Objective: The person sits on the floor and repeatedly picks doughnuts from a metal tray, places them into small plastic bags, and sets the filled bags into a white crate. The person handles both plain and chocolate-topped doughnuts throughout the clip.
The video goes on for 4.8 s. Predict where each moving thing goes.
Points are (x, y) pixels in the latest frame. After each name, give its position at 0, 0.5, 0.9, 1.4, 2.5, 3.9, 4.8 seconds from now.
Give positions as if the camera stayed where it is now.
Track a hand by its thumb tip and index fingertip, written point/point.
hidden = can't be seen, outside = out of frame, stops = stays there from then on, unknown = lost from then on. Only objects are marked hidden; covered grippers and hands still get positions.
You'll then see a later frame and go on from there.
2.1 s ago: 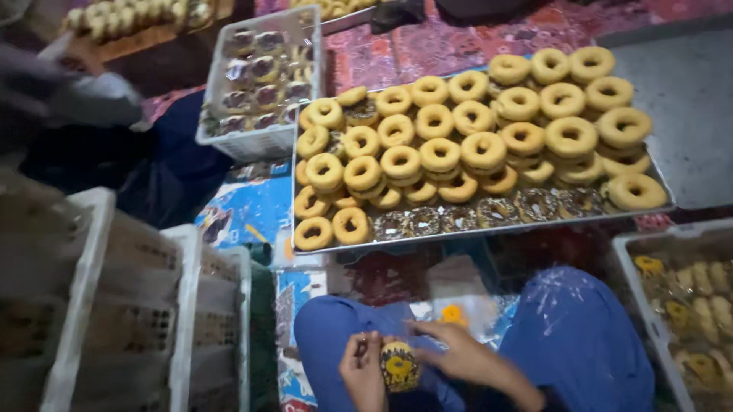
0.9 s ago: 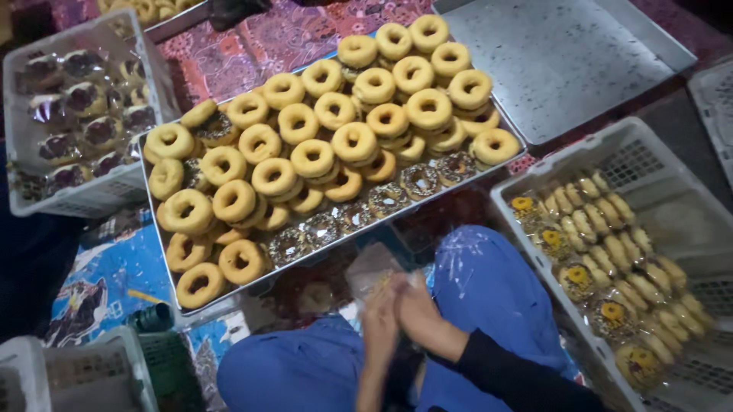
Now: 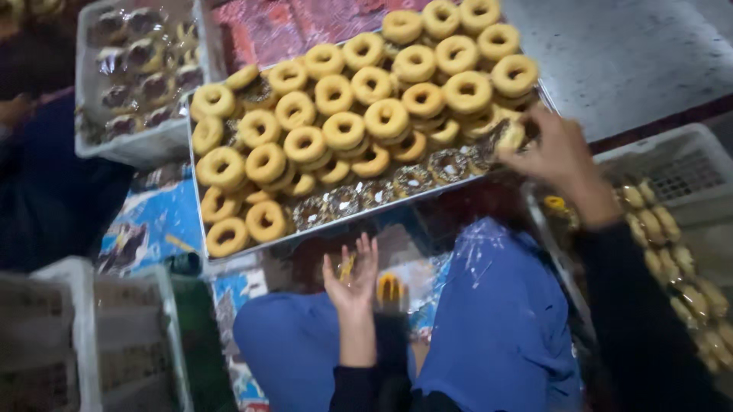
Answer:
chocolate-sprinkle doughnut: (508, 137) (345, 280) (377, 346) (376, 376) (324, 389) hidden (321, 273)
clear plastic bag with yellow logo: (347, 268) (341, 275) (377, 342) (376, 371) (323, 384) hidden (321, 273)
clear plastic bag with yellow logo: hidden hidden hidden hidden (376, 302) (387, 292) (382, 337)
left hand: (325, 258)/(344, 249) (328, 278)/(332, 252) (347, 298)/(349, 284) (370, 340)/(373, 340) (307, 346)/(310, 349) (347, 291)/(335, 279) (366, 317)/(382, 311)
right hand: (494, 164)/(512, 133) (368, 317)/(371, 278) (373, 331)/(365, 318) (368, 347)/(360, 331) (336, 359)/(331, 356) (395, 300)/(397, 295) (379, 343)/(360, 322)

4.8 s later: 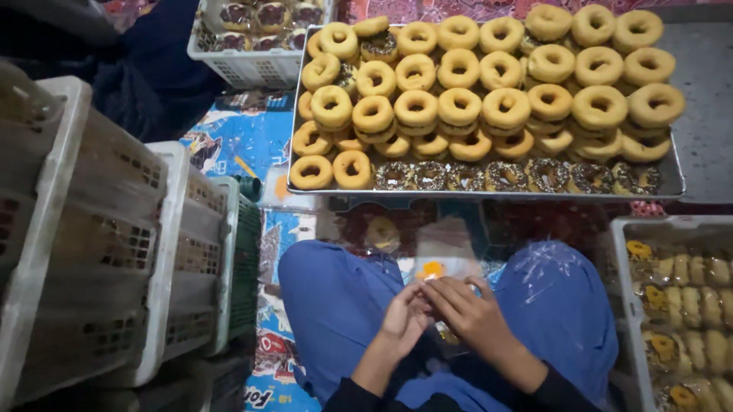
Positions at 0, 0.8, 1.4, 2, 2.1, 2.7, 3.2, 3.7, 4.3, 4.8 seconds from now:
chocolate-sprinkle doughnut: (352, 169) (352, 169) (352, 169) (352, 169) (349, 163) (385, 187) (358, 267) (410, 313) (429, 339) (368, 250)
clear plastic bag with yellow logo: (436, 307) (420, 284) (422, 281) (318, 228) (290, 236) (315, 247) (350, 255) (410, 313) (430, 339) (368, 250)
left hand: (419, 285)/(436, 285) (410, 267)/(426, 271) (407, 270)/(410, 261) (285, 225)/(298, 205) (271, 233)/(278, 223) (294, 244)/(304, 234) (341, 250)/(330, 208) (369, 261)/(379, 250) (414, 302)/(415, 307) (367, 278)/(348, 251)
right hand: (439, 310)/(428, 284) (421, 293)/(422, 274) (433, 304)/(422, 287) (341, 238)/(349, 223) (335, 177)/(348, 166) (373, 210)/(400, 166) (384, 291)/(397, 236) (410, 299)/(406, 284) (432, 314)/(417, 291) (419, 284)/(429, 228)

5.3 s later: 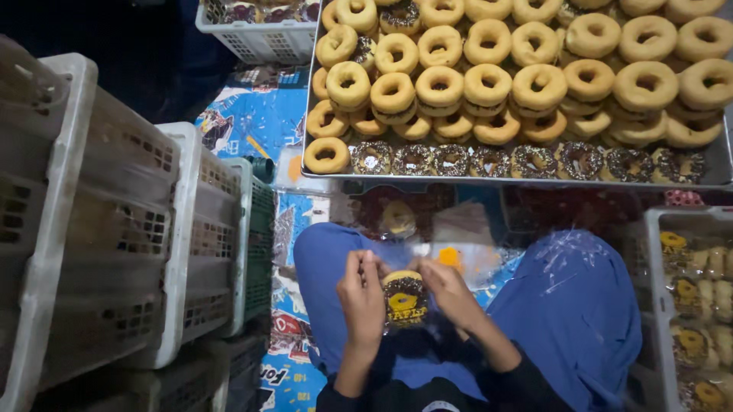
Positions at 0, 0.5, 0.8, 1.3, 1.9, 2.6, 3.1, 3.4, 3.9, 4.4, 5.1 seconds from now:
chocolate-sprinkle doughnut: (402, 299) (373, 273) (381, 268) (400, 216) hidden hidden hidden (392, 216) stops
chocolate-sprinkle doughnut: (326, 156) (326, 156) (326, 156) (326, 156) (326, 156) (367, 185) (362, 237) (401, 271) (428, 317) (374, 278) (386, 291)
clear plastic bag with yellow logo: (402, 298) (374, 277) (381, 272) (400, 216) hidden hidden hidden (392, 219) stops
clear plastic bag with yellow logo: (452, 256) (452, 256) (452, 256) (448, 249) (403, 213) (311, 220) (350, 230) (403, 278) (435, 326) (376, 280) (384, 290)
left hand: (370, 255)/(377, 261) (354, 272)/(353, 277) (365, 261)/(360, 273) (414, 231)/(401, 216) (379, 235)/(376, 211) (294, 228)/(312, 215) (338, 228)/(345, 196) (360, 236)/(372, 215) (410, 276)/(415, 267) (357, 263)/(359, 240) (369, 252)/(371, 251)
right hand: (415, 271)/(403, 266) (396, 275)/(393, 282) (430, 270)/(434, 271) (450, 249)/(453, 242) (396, 271)/(394, 222) (361, 209)/(384, 155) (396, 264)/(401, 215) (417, 279)/(411, 264) (423, 280)/(412, 259) (515, 233)/(521, 221) (397, 264)/(393, 254)

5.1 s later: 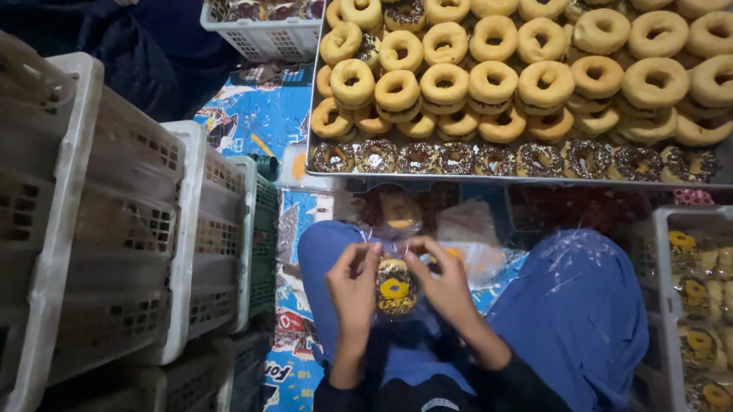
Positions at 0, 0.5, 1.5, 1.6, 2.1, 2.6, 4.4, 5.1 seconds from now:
bagged chocolate-sprinkle doughnut: hidden hidden hidden hidden hidden hidden (414, 236) (518, 308)
chocolate-sprinkle doughnut: hidden hidden hidden hidden hidden hidden (409, 231) (518, 331)
chocolate-sprinkle doughnut: (400, 212) (400, 212) (494, 264) (501, 280) (730, 287) outside hidden hidden
chocolate-sprinkle doughnut: (394, 287) (373, 285) (500, 273) (503, 287) (709, 305) outside outside outside
clear plastic bag with yellow logo: hidden hidden hidden hidden hidden hidden (409, 231) (521, 336)
clear plastic bag with yellow logo: (400, 214) (400, 214) (490, 263) (496, 279) (728, 287) outside hidden hidden
clear plastic bag with yellow logo: (394, 286) (374, 288) (506, 272) (510, 284) (726, 307) outside outside outside
left hand: (378, 248)/(380, 248) (354, 284)/(336, 279) (465, 246)/(484, 253) (473, 255)/(491, 264) (511, 301)/(513, 323) (498, 271)/(504, 255) (416, 252)/(411, 235) (514, 308)/(524, 279)
right hand: (406, 261)/(402, 251) (389, 295)/(390, 300) (511, 268)/(514, 243) (512, 285)/(523, 249) (656, 312)/outside (701, 270)/outside (668, 358)/(729, 316) (515, 348)/(557, 269)

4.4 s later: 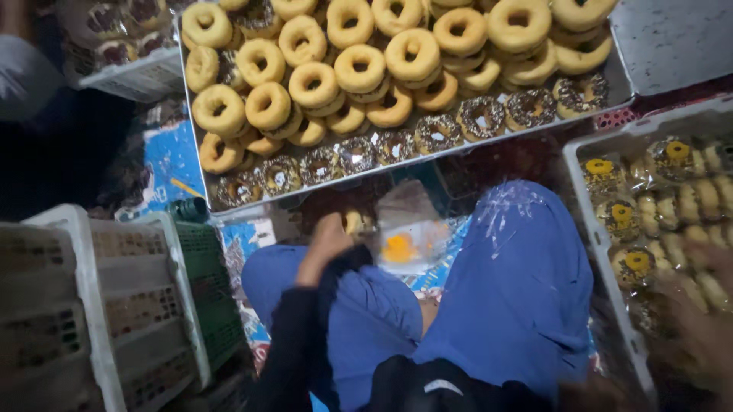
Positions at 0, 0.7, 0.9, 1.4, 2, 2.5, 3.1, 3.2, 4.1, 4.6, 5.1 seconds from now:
bagged chocolate-sprinkle doughnut: (357, 225) (442, 288) (457, 279) (571, 239) hidden hidden hidden hidden hidden hidden hidden
chocolate-sprinkle doughnut: (354, 221) (454, 305) (471, 293) (584, 255) (677, 200) stops
chocolate-sprinkle doughnut: (218, 110) (218, 110) (218, 110) (218, 110) (218, 110) (218, 110) (218, 110) (218, 110) (194, 118) (324, 255) (346, 260)
clear plastic bag with yellow logo: (354, 221) (458, 309) (474, 295) (587, 260) (677, 197) stops
clear plastic bag with yellow logo: (401, 246) (401, 246) (401, 246) (401, 246) (401, 246) (395, 237) (404, 223) (423, 233) (285, 251) (306, 244) (310, 254)
left hand: (364, 240)/(355, 225) (440, 288)/(453, 249) (411, 287)/(412, 243) (336, 272)/(333, 268) (300, 315)/(299, 328) (377, 270)/(372, 264) (399, 227)/(388, 221) (419, 236)/(422, 225) (256, 255)/(267, 238) (275, 263)/(285, 236) (275, 254)/(289, 241)
right hand: (580, 304)/(627, 248) (445, 329)/(456, 248) (458, 316)/(481, 227) (563, 267)/(607, 218) (666, 196)/(716, 162) (396, 228)/(402, 219) (418, 238)/(409, 228) (430, 248)/(418, 234) (190, 149)/(175, 93) (330, 291)/(323, 242) (356, 288)/(365, 253)

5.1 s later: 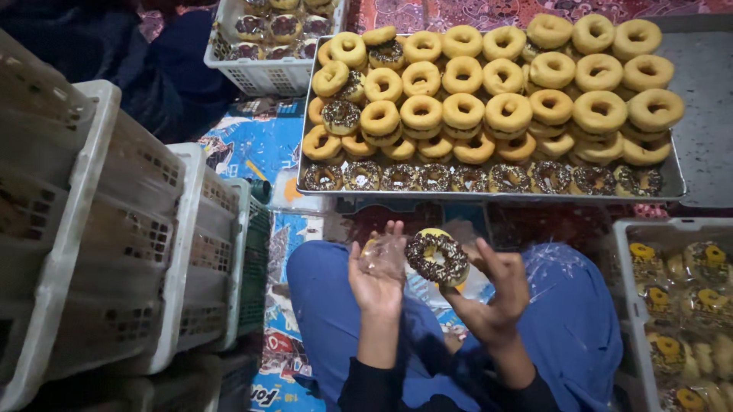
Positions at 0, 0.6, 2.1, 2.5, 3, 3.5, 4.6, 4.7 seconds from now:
chocolate-sprinkle doughnut: (436, 256) (436, 307) (408, 267) (414, 269) (447, 319) (452, 341) (395, 316) (389, 309)
clear plastic bag with yellow logo: (380, 254) (396, 255) (402, 258) (413, 263) (447, 310) (454, 337) (395, 310) (389, 303)
left hand: (355, 243)/(373, 233) (371, 244)/(388, 233) (379, 247)/(392, 218) (393, 248)/(411, 235) (448, 303)/(446, 293) (438, 308)/(436, 318) (374, 270)/(379, 276) (366, 266)/(369, 269)
right hand: (445, 280)/(479, 241) (457, 321)/(449, 259) (431, 296)/(441, 242) (450, 283)/(438, 269) (457, 292)/(453, 270) (457, 314)/(441, 296) (406, 278)/(401, 270) (407, 267)/(403, 268)

